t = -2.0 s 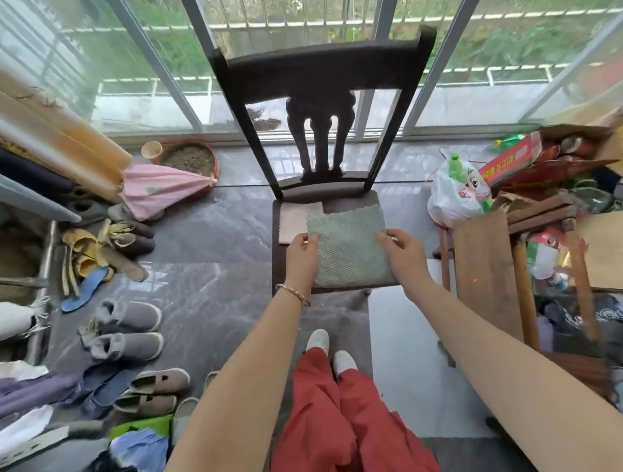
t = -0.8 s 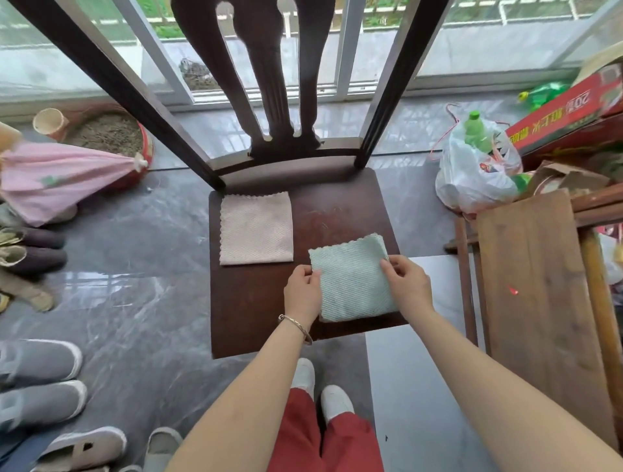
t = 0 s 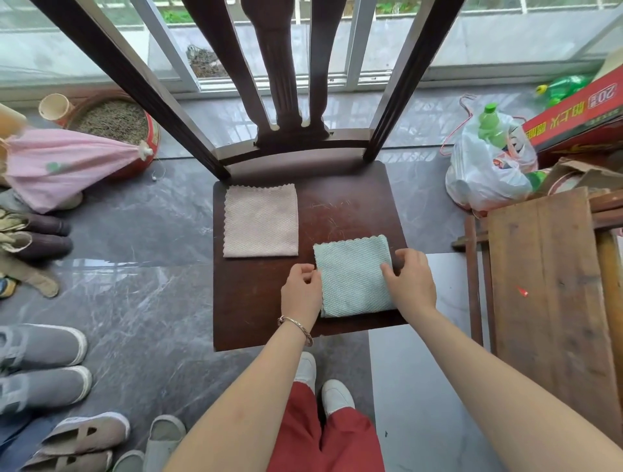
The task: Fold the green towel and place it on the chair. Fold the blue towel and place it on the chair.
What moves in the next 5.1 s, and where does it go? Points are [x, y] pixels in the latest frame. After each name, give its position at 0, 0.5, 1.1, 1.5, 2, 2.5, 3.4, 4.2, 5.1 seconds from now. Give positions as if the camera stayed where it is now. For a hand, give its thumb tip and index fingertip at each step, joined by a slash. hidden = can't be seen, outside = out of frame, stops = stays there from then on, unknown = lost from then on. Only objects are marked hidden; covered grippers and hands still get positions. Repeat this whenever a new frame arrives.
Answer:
left hand: [316, 270]/[315, 268] [317, 282]/[328, 262] [364, 344]/[367, 293] outside/[405, 382] unknown
right hand: [384, 262]/[393, 257] [406, 256]/[400, 248] [475, 318]/[455, 273] outside/[594, 380] unknown

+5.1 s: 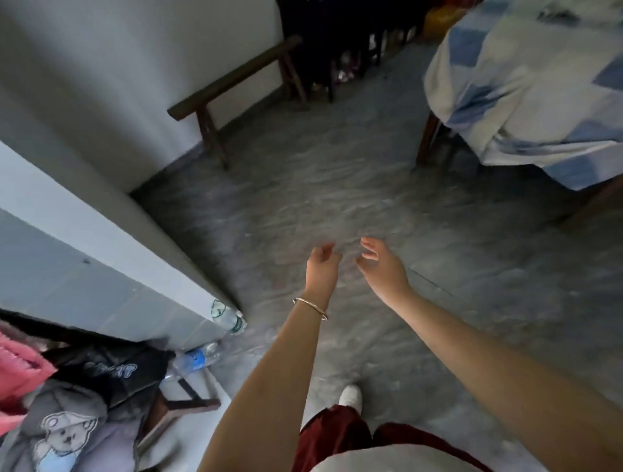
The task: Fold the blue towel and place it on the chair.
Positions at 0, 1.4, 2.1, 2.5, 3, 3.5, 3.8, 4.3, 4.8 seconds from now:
left hand: [337, 255]/[333, 245] [504, 178]/[500, 171] [575, 162]/[568, 156] [585, 131]/[579, 128] [592, 106]/[587, 104] [622, 93]/[615, 92] outside outside outside
right hand: [354, 257]/[360, 239] [525, 180]/[532, 173] [595, 164]/[604, 158] [608, 131]/[617, 126] [610, 103]/[621, 100] outside outside outside outside

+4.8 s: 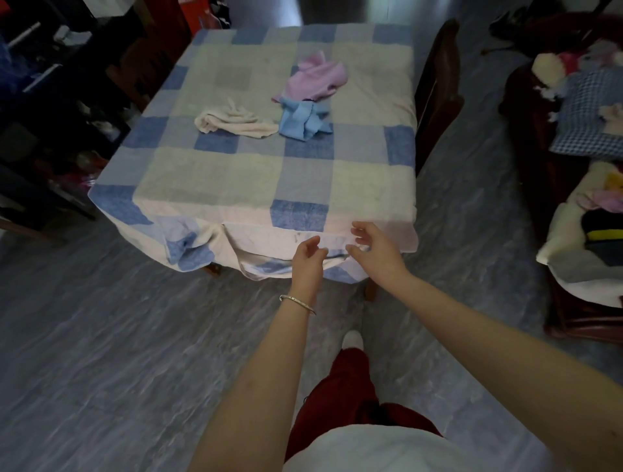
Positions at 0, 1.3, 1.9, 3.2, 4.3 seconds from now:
left hand: [323, 250]/[316, 238] [311, 159]/[305, 156] [351, 128]/[340, 129] [339, 109]/[329, 112] [317, 108]/[309, 113]
right hand: [345, 245]/[352, 226] [323, 146]/[326, 133] [359, 114]/[352, 102] [348, 89]/[339, 80] [320, 88]/[310, 86]

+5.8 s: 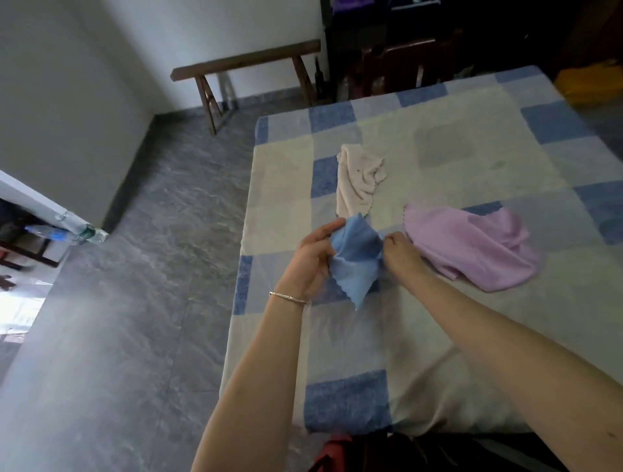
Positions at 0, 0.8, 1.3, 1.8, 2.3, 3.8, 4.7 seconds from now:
blue towel: [355, 259] [325, 249] [332, 265] [332, 255] [327, 270] [329, 262] [347, 280]
left hand: [336, 250]/[348, 226] [298, 239]/[305, 199] [291, 260]/[293, 243] [267, 256]/[274, 243] [260, 252]/[264, 240] [260, 265]/[251, 256] [278, 270]/[282, 274]
right hand: [388, 240]/[385, 244] [363, 242]/[351, 247] [358, 235]/[347, 246] [380, 225]/[378, 228] [388, 228]/[390, 226] [377, 240]/[380, 223] [389, 248]/[388, 247]

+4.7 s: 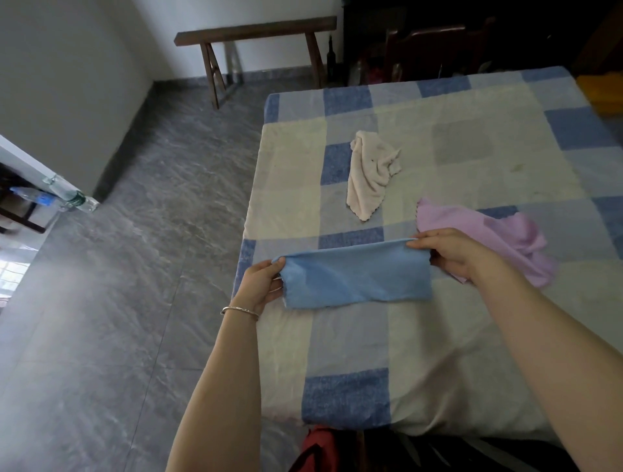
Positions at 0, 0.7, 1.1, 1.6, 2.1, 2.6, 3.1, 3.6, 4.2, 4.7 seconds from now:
blue towel: [355, 274] [351, 270] [351, 270] [348, 269] [346, 270] [308, 268] [308, 266] [305, 266] [303, 277] [301, 272]
left hand: [285, 259]/[290, 264] [295, 262]/[287, 274] [287, 278]/[281, 288] [291, 290]/[284, 299] [288, 293]/[283, 299] [284, 287]/[276, 277] [275, 290]/[275, 279] [281, 279]/[278, 281] [271, 290]/[268, 280] [276, 276]/[266, 276]
right hand: [405, 246]/[403, 244] [395, 238]/[409, 235] [400, 256]/[408, 261] [394, 258]/[406, 269] [396, 267]/[405, 273] [308, 266]/[315, 265] [291, 281]/[292, 281] [287, 276]/[291, 281] [305, 254]/[308, 242] [309, 249]/[312, 252]

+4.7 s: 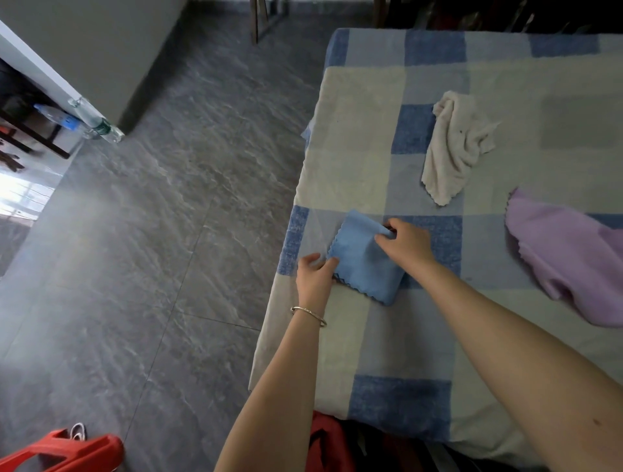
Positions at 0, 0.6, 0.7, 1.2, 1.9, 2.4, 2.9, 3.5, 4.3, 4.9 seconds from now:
blue towel: [366, 257] [378, 250] [381, 258] [389, 277] [312, 318] [158, 355] [22, 403] outside outside outside
left hand: [337, 258]/[322, 254] [371, 258]/[365, 244] [379, 269]/[367, 250] [357, 266]/[364, 269] [271, 308]/[277, 316] [115, 352]/[115, 370] outside outside outside outside
right hand: [380, 232]/[382, 236] [398, 233]/[401, 232] [401, 235]/[408, 240] [421, 248]/[424, 262] [343, 286]/[353, 300] [178, 323]/[188, 321] [37, 362]/[38, 369] outside outside outside

